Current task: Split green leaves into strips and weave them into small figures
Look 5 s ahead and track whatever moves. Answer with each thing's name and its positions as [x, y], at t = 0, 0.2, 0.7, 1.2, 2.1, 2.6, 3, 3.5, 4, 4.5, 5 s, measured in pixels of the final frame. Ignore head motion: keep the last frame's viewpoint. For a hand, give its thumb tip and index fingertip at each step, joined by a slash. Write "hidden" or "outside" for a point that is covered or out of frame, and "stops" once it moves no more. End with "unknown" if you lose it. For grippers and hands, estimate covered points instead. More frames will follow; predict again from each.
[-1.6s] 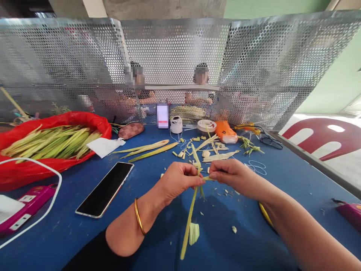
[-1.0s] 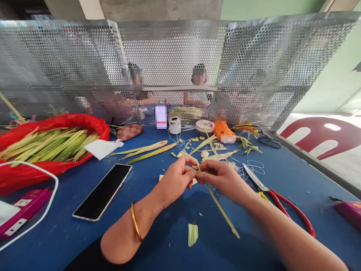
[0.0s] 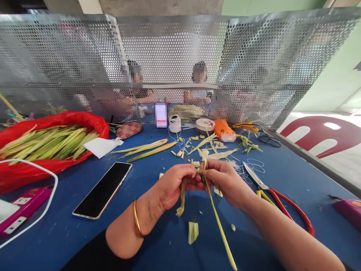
partly woven green leaf figure: [200, 172] [201, 173] [193, 168] [196, 173] [197, 171] [199, 174] [194, 168] [190, 167] [196, 176] [190, 176] [185, 169]
left hand: [200, 171]/[200, 177] [200, 172]/[202, 176] [194, 158]/[194, 171] [202, 174]/[195, 182] [200, 173]/[197, 181] [207, 186]/[209, 193] [195, 165]/[199, 171] [188, 159]/[191, 162] [202, 170]/[203, 179] unknown
right hand: [200, 173]/[200, 176] [202, 176]/[201, 176] [198, 170]/[198, 169] [203, 167]/[202, 175] [201, 166]/[199, 170] [198, 170]/[203, 175] [202, 165]/[204, 175] [201, 169]/[203, 180] [207, 160]/[206, 164] [192, 191]/[189, 195] [186, 201]/[178, 200]

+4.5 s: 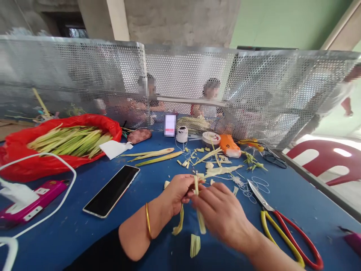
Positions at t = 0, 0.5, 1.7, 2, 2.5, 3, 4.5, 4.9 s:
partly woven green leaf figure: [196, 185] [191, 179] [203, 180] [199, 179] [194, 176] [199, 178] [206, 182] [205, 179]
right hand: [199, 200]/[195, 204] [192, 210]/[183, 208] [211, 171]/[212, 178] [207, 173]/[209, 177] [201, 178]/[205, 178] [205, 187]/[196, 185] [209, 174]/[212, 184] [206, 173]/[208, 180]

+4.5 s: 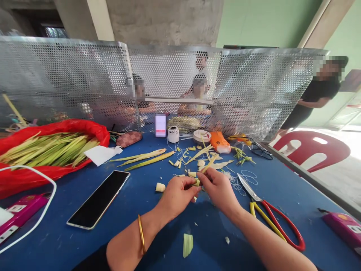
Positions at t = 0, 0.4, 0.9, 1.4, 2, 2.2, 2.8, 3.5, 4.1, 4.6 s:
partly woven green leaf figure: [197, 181] [196, 178] [188, 176] [191, 177] [194, 177] [194, 178] [195, 177] [195, 182] stops
left hand: [203, 188]/[201, 195] [199, 180]/[198, 181] [188, 172]/[187, 174] [196, 176]/[193, 177] [198, 176]/[192, 175] [198, 175]/[191, 174] [200, 176]/[192, 176] [202, 183]/[199, 183] [200, 182]/[193, 180] [201, 182]/[196, 184]
right hand: [199, 173]/[203, 183] [196, 172]/[198, 179] [193, 187]/[190, 185] [215, 163]/[206, 163] [204, 171]/[201, 172] [204, 170]/[203, 175] [201, 174]/[200, 179] [197, 177]/[192, 176] [199, 180]/[196, 179] [200, 180]/[198, 182]

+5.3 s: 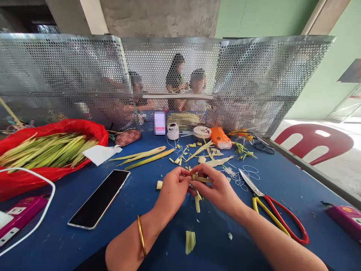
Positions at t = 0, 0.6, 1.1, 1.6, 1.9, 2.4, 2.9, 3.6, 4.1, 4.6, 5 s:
partly woven green leaf figure: [194, 178] [194, 178] [197, 180] [197, 174] [196, 174] [199, 184] [198, 177] [203, 183] [193, 170] [187, 168] [189, 168]
left hand: [193, 178]/[193, 177] [190, 175]/[193, 176] [172, 160]/[173, 161] [186, 162]/[184, 171] [201, 173]/[198, 173] [207, 181]/[204, 187] [204, 176]/[199, 181] [206, 186]/[207, 183] [194, 178]/[196, 168] [190, 170]/[190, 163] [191, 170]/[193, 163]
right hand: [193, 180]/[192, 177] [197, 181]/[195, 183] [199, 184]/[198, 186] [198, 177]/[196, 179] [198, 174]/[194, 169] [196, 175]/[199, 178] [200, 170]/[197, 175] [204, 165]/[200, 165] [205, 171]/[205, 178] [187, 197]/[192, 204] [196, 177]/[201, 184]

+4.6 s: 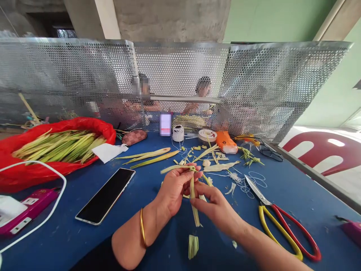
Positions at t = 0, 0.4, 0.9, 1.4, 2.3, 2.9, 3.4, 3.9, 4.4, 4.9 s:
partly woven green leaf figure: [193, 170] [195, 170] [196, 177] [198, 177] [203, 181] [206, 182] [209, 184] [211, 188] [208, 185] [207, 185]
left hand: [195, 172]/[195, 165] [197, 173]/[199, 166] [196, 169]/[202, 172] [199, 169]/[205, 172] [206, 176]/[206, 180] [206, 180]/[206, 189] [206, 184]/[205, 190] [218, 191]/[210, 199] [213, 184]/[205, 194] [216, 187]/[207, 199]
right hand: [192, 200]/[196, 207] [202, 179]/[207, 188] [198, 180]/[202, 188] [202, 176]/[202, 183] [203, 178]/[204, 182] [203, 173]/[209, 184] [210, 170]/[209, 178] [207, 172]/[207, 178] [206, 173]/[206, 180] [205, 173]/[205, 182]

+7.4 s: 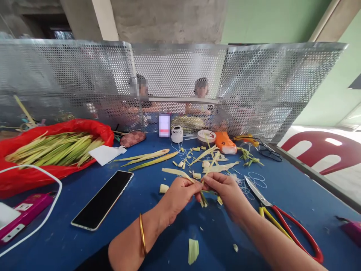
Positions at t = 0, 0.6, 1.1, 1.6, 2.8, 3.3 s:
left hand: [205, 184]/[205, 197] [205, 183]/[208, 178] [204, 179]/[202, 173] [204, 179]/[201, 173] [202, 181]/[205, 186] [206, 183]/[206, 197]
right hand: [203, 176]/[205, 186] [219, 171]/[217, 177] [194, 186]/[188, 187] [194, 191]/[195, 197] [206, 178]/[207, 188] [204, 175]/[207, 187]

